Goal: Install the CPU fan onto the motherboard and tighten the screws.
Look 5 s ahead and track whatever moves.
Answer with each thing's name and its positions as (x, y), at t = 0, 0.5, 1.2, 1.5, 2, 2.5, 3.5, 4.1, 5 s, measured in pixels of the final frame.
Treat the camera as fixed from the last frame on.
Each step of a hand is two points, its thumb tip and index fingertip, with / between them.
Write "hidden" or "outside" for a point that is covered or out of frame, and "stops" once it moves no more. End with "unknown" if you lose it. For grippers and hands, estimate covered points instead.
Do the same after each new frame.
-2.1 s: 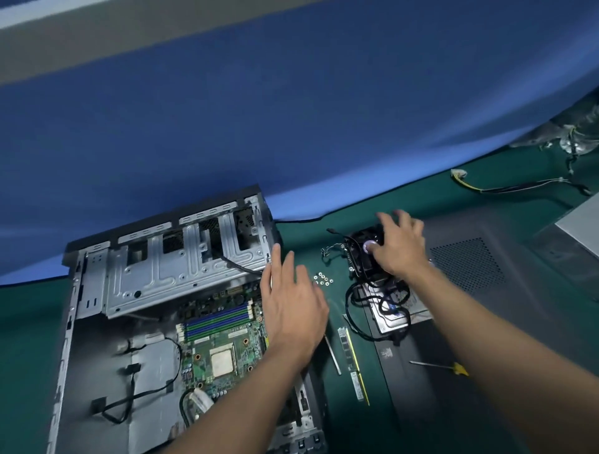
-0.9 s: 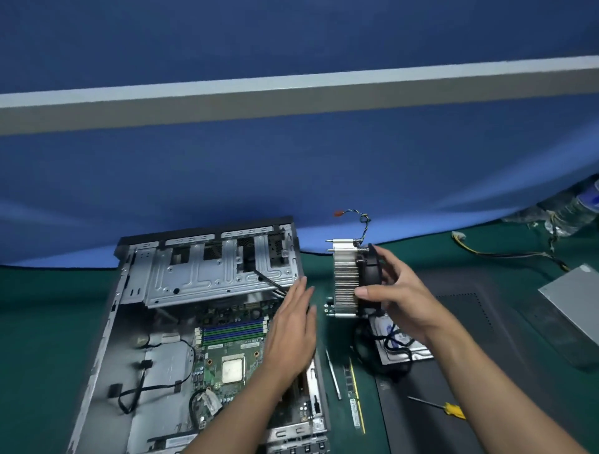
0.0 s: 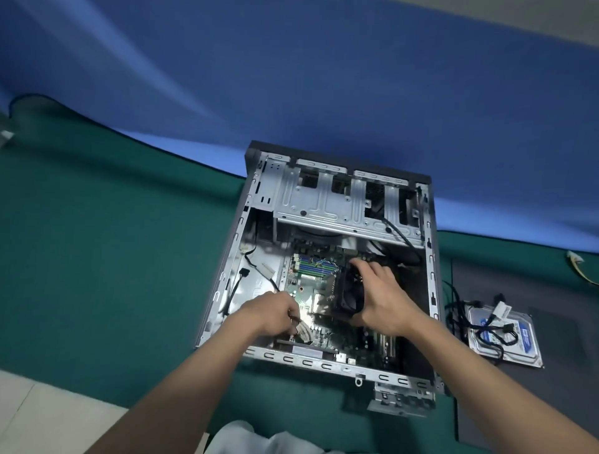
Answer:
black CPU fan with aluminum heatsink: (348, 291) (325, 296) (323, 299) (324, 297) (326, 299) (327, 307) stops
black looped cable with white label: (299, 330) (282, 335) (284, 336) (287, 336) (288, 336) (301, 325) stops
left hand: (291, 327)/(298, 327) (259, 324)/(287, 335) (258, 326)/(287, 333) (263, 324)/(291, 331) (265, 318)/(291, 328) (238, 265)/(243, 244) (245, 257)/(239, 216) stops
right hand: (346, 320)/(349, 254) (327, 314)/(321, 262) (328, 321)/(316, 267) (294, 316)/(313, 264) (302, 282)/(319, 281) (273, 280)/(277, 261) (298, 267)/(300, 266) (293, 275)/(297, 272) (293, 281)/(296, 278)

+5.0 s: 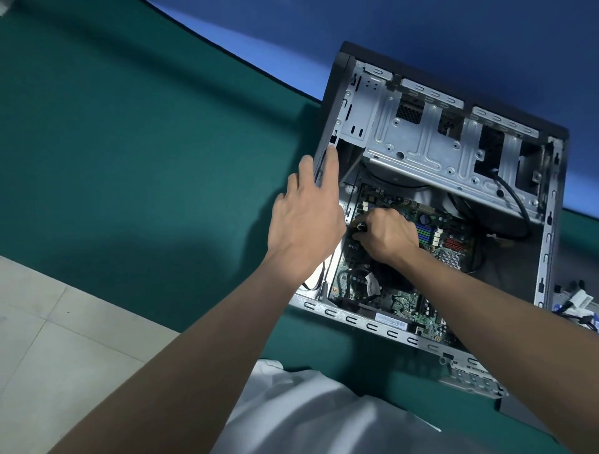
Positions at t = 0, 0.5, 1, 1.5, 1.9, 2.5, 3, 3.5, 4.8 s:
right hand: (356, 232)/(359, 229) (364, 233)/(364, 230) (358, 230)/(368, 240) (354, 230)/(364, 220) (351, 230)/(359, 220) (359, 235)/(367, 234) (367, 233)/(369, 232) (364, 233)/(371, 235) (359, 229)/(355, 226)

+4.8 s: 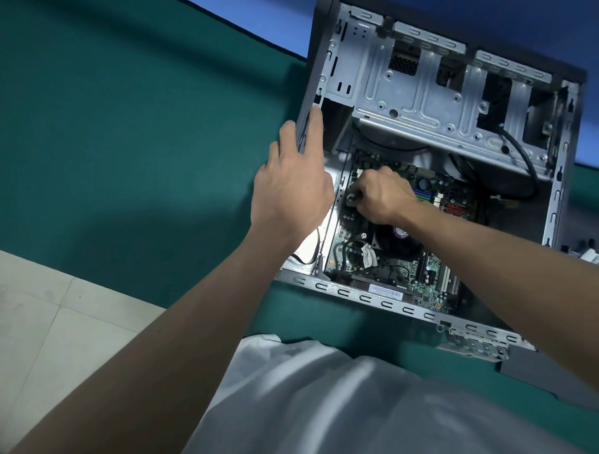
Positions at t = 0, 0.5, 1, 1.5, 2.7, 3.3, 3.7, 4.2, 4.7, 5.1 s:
black CPU fan with aluminum heatsink: (398, 237) (398, 237) (397, 235) (409, 238) (424, 240) (423, 247) (423, 246) (422, 247) (417, 247) (412, 238)
yellow-handled screwdriver: hidden hidden hidden hidden hidden outside outside (565, 351) outside (598, 242)
left hand: (314, 170)/(307, 106) (315, 169)/(309, 103) (315, 168)/(313, 104) (372, 216)/(366, 205) (391, 223)/(386, 207) (423, 258)/(427, 196) (420, 261)/(417, 198) (423, 258)/(421, 197) (435, 257)/(424, 198) (447, 263)/(409, 209)
right hand: (354, 198)/(350, 196) (350, 200)/(359, 193) (379, 263)/(383, 191) (379, 262)/(394, 176) (398, 253)/(403, 184) (542, 285)/(536, 272) (561, 345)/(572, 330) (532, 335)/(554, 330) outside (555, 210)/(551, 222)

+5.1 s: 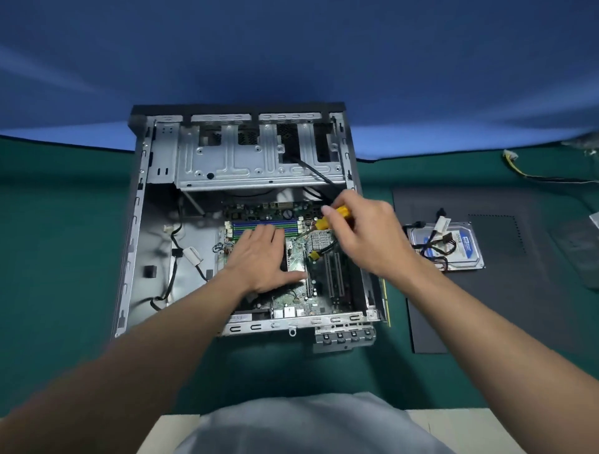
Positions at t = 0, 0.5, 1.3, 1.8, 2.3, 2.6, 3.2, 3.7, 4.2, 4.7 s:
yellow-handled screwdriver: (324, 223) (296, 220) (283, 231) (277, 231) (274, 232) (284, 225) (278, 227) (281, 218) (282, 221) (289, 227)
left hand: (309, 273)/(277, 239) (299, 266)/(275, 243) (300, 269)/(281, 241) (301, 271)/(280, 244) (301, 268)/(280, 253) (303, 269)/(274, 242) (302, 269)/(275, 239) (304, 267)/(272, 248) (303, 269)/(275, 240) (306, 268)/(276, 241)
right hand: (323, 207)/(332, 215) (305, 202)/(316, 212) (286, 224)/(287, 227) (276, 223)/(283, 223) (265, 226)/(278, 226) (290, 212)/(299, 215) (282, 223)/(295, 221) (288, 220)/(302, 217) (292, 221)/(298, 220) (298, 224)/(301, 228)

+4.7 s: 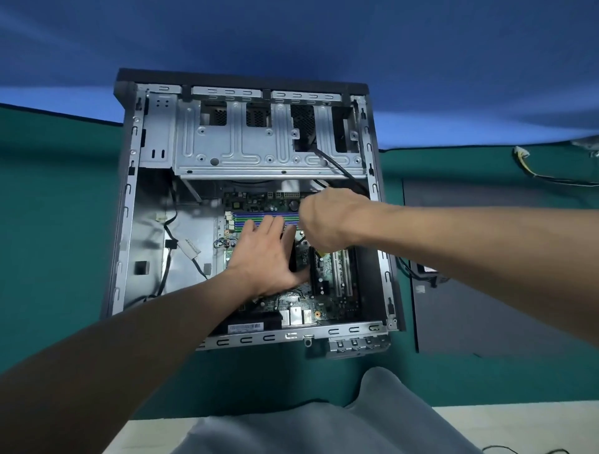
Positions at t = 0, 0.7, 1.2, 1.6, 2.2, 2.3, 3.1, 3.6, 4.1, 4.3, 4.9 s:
left hand: (316, 268)/(281, 235) (310, 268)/(286, 242) (319, 282)/(286, 238) (304, 281)/(274, 247) (306, 279)/(282, 232) (306, 281)/(281, 239) (306, 279)/(275, 244) (306, 279)/(281, 237) (304, 281)/(274, 251) (307, 281)/(278, 251) (307, 280)/(281, 252)
right hand: (315, 224)/(318, 228) (296, 239)/(297, 229) (286, 230)/(287, 224) (306, 228)/(310, 223) (328, 231)/(326, 233) (306, 218)/(309, 223) (304, 214)/(308, 218) (310, 207)/(310, 210) (294, 206)/(298, 203) (301, 218)/(294, 202) (299, 214)/(292, 200)

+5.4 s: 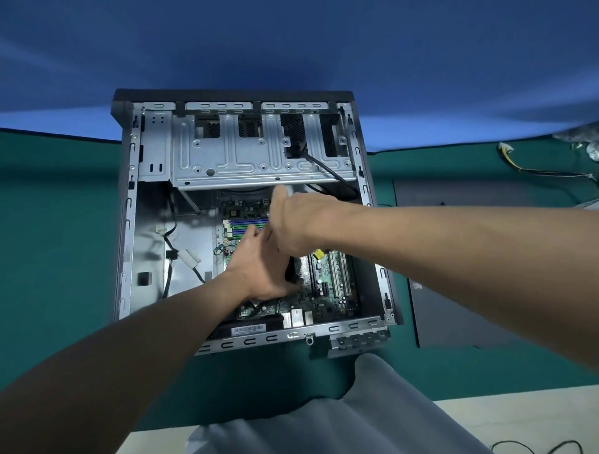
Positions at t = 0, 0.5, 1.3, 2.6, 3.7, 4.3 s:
yellow-handled screwdriver: (295, 239) (299, 237) (303, 235) (300, 233) (302, 237) (311, 230)
left hand: (305, 283)/(280, 265) (307, 284)/(280, 258) (317, 274)/(284, 226) (312, 282)/(288, 230) (307, 279)/(280, 244) (309, 276)/(277, 234)
right hand: (290, 238)/(286, 209) (293, 231)/(292, 208) (294, 221)/(294, 216) (299, 225)/(303, 218) (294, 215)/(293, 222) (308, 208)/(309, 214)

